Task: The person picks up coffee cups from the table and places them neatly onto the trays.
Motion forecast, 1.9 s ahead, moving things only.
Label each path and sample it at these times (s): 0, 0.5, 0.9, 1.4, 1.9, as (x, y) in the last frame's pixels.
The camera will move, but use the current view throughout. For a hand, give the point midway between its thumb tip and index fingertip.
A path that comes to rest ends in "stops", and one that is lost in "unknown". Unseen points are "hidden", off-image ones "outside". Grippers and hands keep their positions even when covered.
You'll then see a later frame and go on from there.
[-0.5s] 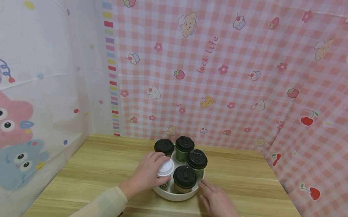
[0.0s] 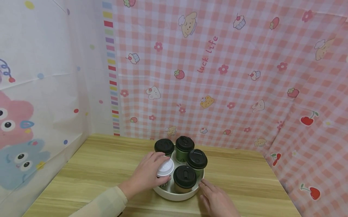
left hand: (169, 165) (169, 166) (169, 165) (157, 165) unknown

